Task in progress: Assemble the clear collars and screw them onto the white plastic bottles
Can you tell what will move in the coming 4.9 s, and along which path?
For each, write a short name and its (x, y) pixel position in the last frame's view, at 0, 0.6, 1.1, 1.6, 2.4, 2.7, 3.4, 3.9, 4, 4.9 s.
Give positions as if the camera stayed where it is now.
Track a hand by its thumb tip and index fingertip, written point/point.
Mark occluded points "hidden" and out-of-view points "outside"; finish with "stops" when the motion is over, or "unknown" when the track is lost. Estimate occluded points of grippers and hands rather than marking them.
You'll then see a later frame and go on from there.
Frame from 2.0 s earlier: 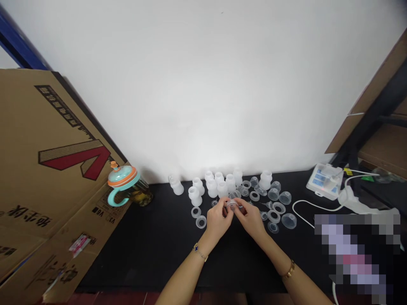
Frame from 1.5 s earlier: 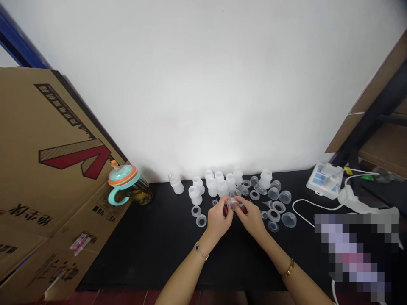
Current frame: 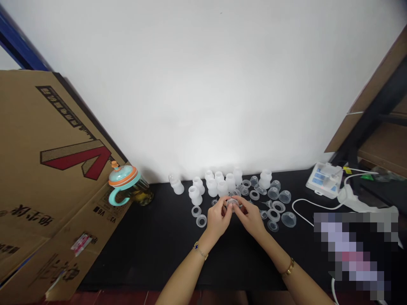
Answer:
left hand: (230, 204)/(231, 200) (229, 203)/(232, 197) (229, 203)/(233, 200) (229, 204)/(232, 197) (230, 207)/(232, 202) (231, 206)/(232, 202) (230, 205)/(230, 201) (238, 206)/(237, 205) (235, 204)/(234, 202) (232, 203)/(232, 206)

